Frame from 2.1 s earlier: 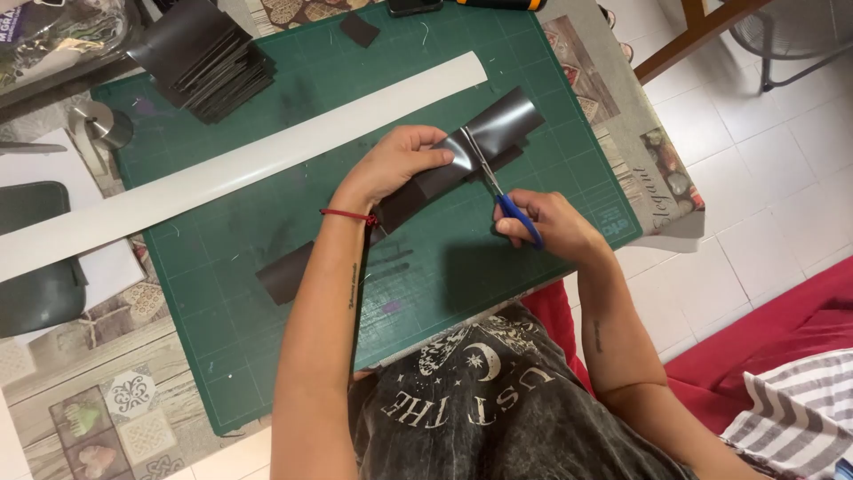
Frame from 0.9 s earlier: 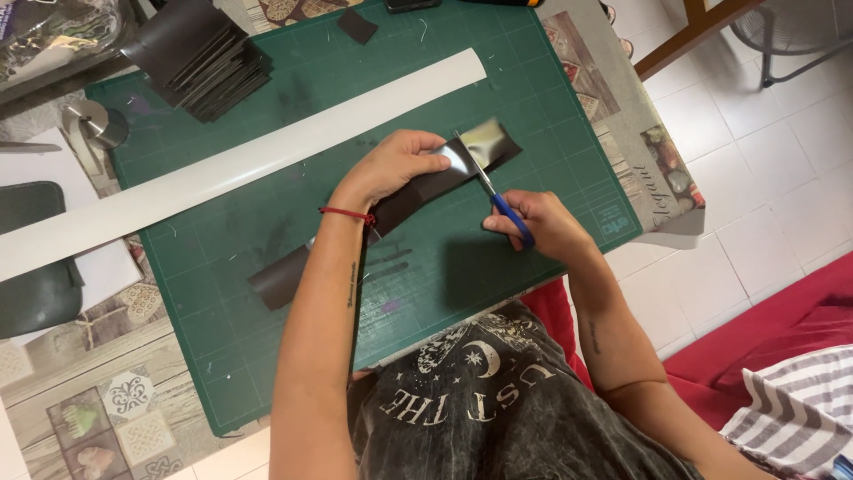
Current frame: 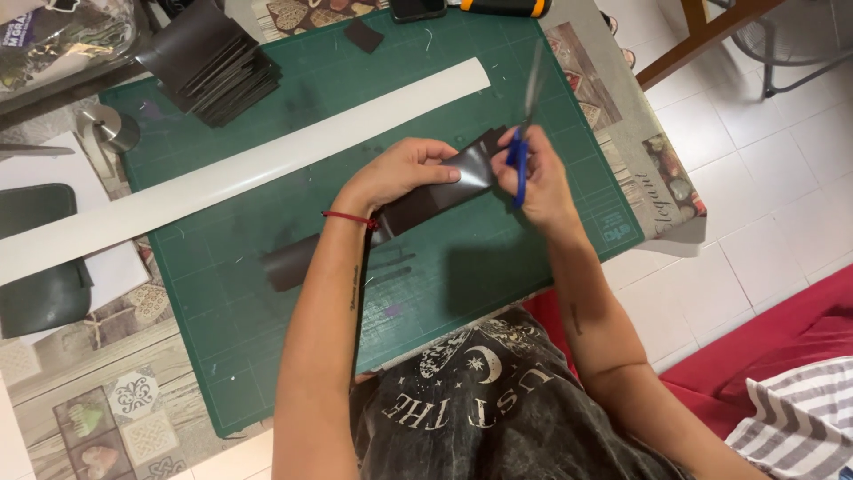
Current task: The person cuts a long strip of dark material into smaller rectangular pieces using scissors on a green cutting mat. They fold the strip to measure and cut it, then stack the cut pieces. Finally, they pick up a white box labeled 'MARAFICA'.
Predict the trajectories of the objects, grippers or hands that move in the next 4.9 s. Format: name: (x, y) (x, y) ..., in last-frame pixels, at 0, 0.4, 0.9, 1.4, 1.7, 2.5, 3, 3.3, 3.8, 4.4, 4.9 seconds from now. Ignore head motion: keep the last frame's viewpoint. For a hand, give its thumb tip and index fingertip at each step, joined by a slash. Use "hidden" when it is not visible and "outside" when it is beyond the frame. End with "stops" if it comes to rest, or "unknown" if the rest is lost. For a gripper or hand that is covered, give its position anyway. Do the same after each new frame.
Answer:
blue-handled scissors: (524, 133) (566, 129) (509, 224) (495, 208) (496, 209) (499, 210) (515, 144) (550, 123) (534, 214) (502, 205) (502, 205)
dark glossy strip: (413, 205) (423, 192) (422, 187) (421, 200) (421, 199) (415, 210) (421, 206) (437, 197) (447, 153) (456, 169) (456, 171)
left hand: (457, 176)/(466, 168) (444, 167)/(456, 149) (447, 160)/(460, 130) (456, 170)/(469, 134) (456, 176)/(473, 139) (453, 178)/(470, 131) (457, 181)/(469, 128) (451, 185)/(466, 151) (454, 159)/(454, 131) (460, 169)/(467, 140) (459, 170)/(469, 141)
right hand: (491, 167)/(502, 141) (523, 158)/(540, 136) (501, 258)/(507, 251) (483, 241)/(491, 237) (485, 242)/(498, 244) (489, 240)/(501, 245) (483, 182)/(496, 156) (504, 156)/(523, 133) (518, 247)/(529, 241) (491, 239)/(502, 235) (491, 238)/(502, 238)

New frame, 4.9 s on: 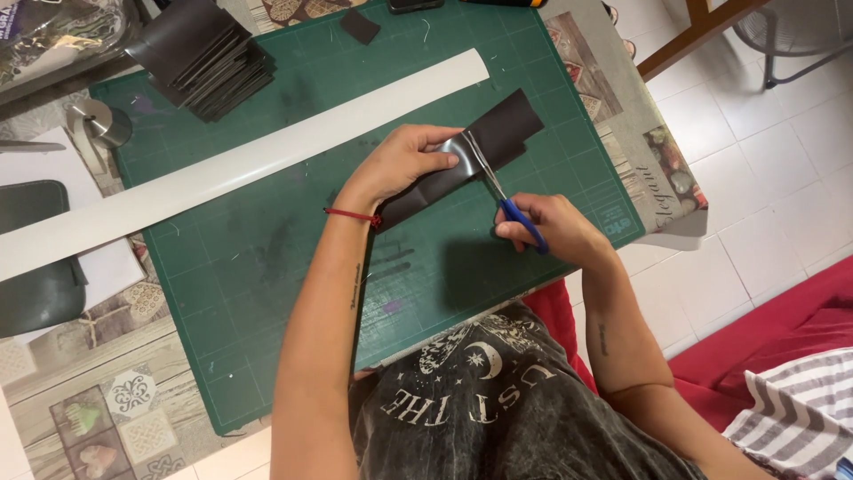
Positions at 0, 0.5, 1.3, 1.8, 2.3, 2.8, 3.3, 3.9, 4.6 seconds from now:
blue-handled scissors: (503, 199) (502, 198) (502, 199) (502, 200) (523, 160) (579, 116) (520, 211) (499, 194) (498, 199)
dark glossy strip: (456, 164) (456, 165) (458, 173) (434, 189) (437, 192) (474, 158) (470, 127) (478, 141) (474, 145)
left hand: (459, 164)/(469, 133) (460, 164)/(470, 133) (459, 166)/(470, 135) (457, 167)/(465, 132) (460, 172)/(469, 127) (457, 177)/(467, 158) (454, 152)/(456, 136) (454, 147)/(461, 152) (458, 146)/(463, 163)
right hand: (492, 232)/(502, 232) (490, 230)/(500, 231) (489, 230)/(501, 234) (492, 229)/(505, 236) (491, 194)/(501, 170) (530, 144)/(548, 124) (508, 247)/(516, 235) (487, 228)/(494, 222) (487, 231)/(501, 234)

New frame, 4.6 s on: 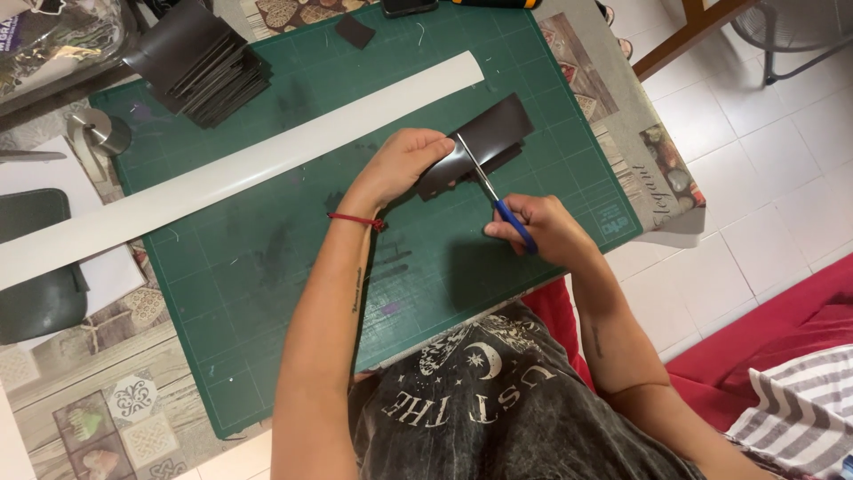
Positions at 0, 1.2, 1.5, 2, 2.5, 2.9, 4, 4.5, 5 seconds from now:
blue-handled scissors: (496, 200) (553, 155) (551, 158) (551, 159) (545, 161) (541, 163) stops
small stack of dark cut pieces: (497, 157) (521, 137) (521, 151) (499, 107) (519, 101) (509, 93) (185, 22) hidden hidden
left hand: (454, 149)/(459, 165) (491, 139)/(474, 127) (495, 173)/(472, 146) (449, 127)/(441, 113) (448, 133)/(464, 92) (427, 113)/(449, 95) (169, 26)/outside (296, 116)/(285, 87) (322, 160)/(292, 142)
right hand: (485, 232)/(499, 235) (523, 179)/(526, 175) (520, 184)/(524, 178) (520, 185)/(522, 179) (517, 189)/(519, 181) (514, 191)/(517, 184) (518, 191)/(520, 187) (513, 193)/(516, 183) (512, 191)/(517, 180)

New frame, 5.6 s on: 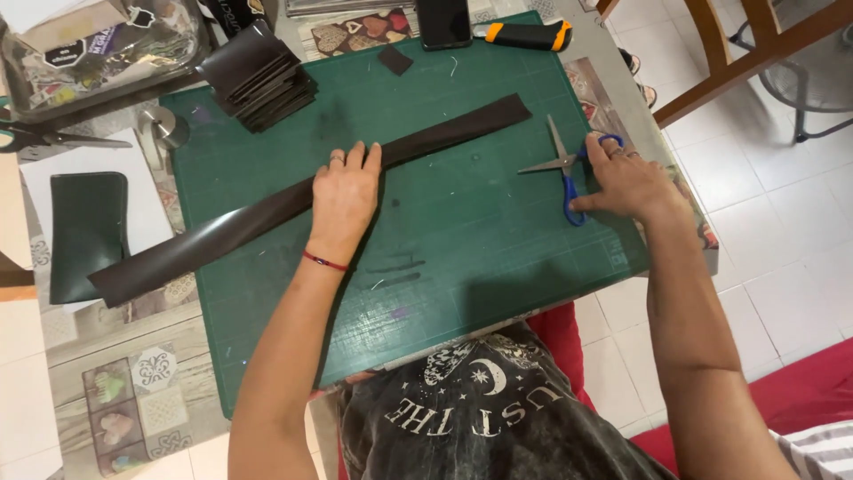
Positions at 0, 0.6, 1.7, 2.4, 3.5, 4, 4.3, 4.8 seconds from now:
blue-handled scissors: (565, 163) (567, 130) stops
long strip, white on one side and dark on the other: (307, 195) (340, 199) (466, 122) (391, 89) (378, 115) (371, 113) (366, 114) (358, 117)
left hand: (366, 167)/(376, 149) (411, 147)/(415, 114) (331, 134)/(332, 120) (325, 122)/(280, 93) (295, 157)/(288, 141) (288, 145)/(282, 134) (287, 147)/(286, 134) (264, 138)/(263, 117)
right hand: (559, 208)/(587, 139) (441, 126)/(433, 111) (509, 91)/(499, 112) (441, 131)/(442, 133) (472, 123)/(478, 103) (472, 114)/(474, 98) (474, 113)/(480, 104) (469, 128)/(471, 129)

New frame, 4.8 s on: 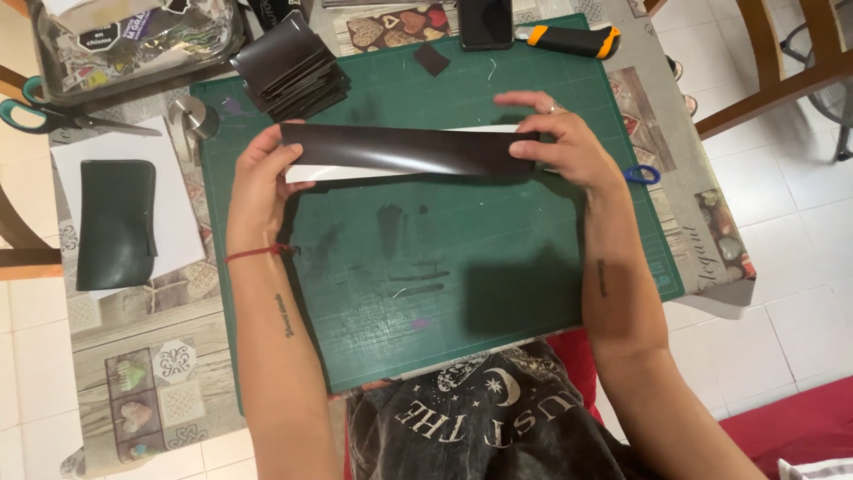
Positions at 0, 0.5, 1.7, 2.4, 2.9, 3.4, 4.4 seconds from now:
long strip, white on one side and dark on the other: (411, 152) (465, 152) (431, 139) (436, 130) (432, 139) stops
left hand: (301, 146)/(300, 124) (360, 208)/(374, 156) (339, 153)/(353, 145) (332, 143)/(342, 126) (339, 156)/(328, 135) (331, 155)/(327, 140) (321, 151)/(320, 142)
right hand: (511, 149)/(513, 150) (632, 80)/(636, 37) (527, 128)/(489, 122) (515, 133)/(527, 112) (517, 146)/(523, 105) (516, 143)/(531, 101) (518, 143)/(531, 120)

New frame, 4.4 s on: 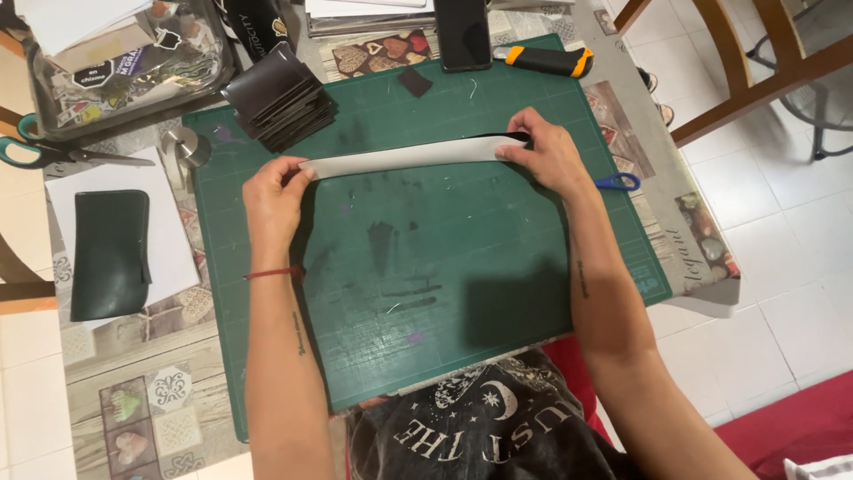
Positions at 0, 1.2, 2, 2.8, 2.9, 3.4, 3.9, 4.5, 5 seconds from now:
long strip, white on one side and dark on the other: (413, 155) (412, 151) (413, 149) (413, 155) (412, 152) (478, 221) (472, 298) (415, 177) (416, 178)
left hand: (310, 172)/(308, 164) (299, 168)/(297, 164) (297, 173)/(296, 173) (301, 177)/(299, 177) (301, 179)/(299, 176) (345, 190)/(342, 183) (361, 206)/(361, 195) (372, 181)/(375, 172) (377, 195)/(381, 184)
right hand: (499, 156)/(511, 133) (521, 129)/(519, 125) (524, 127)/(523, 125) (522, 130)/(518, 135) (523, 123)/(521, 133) (495, 202)/(469, 170) (468, 280)/(447, 291) (440, 180)/(447, 172) (444, 172)/(455, 170)

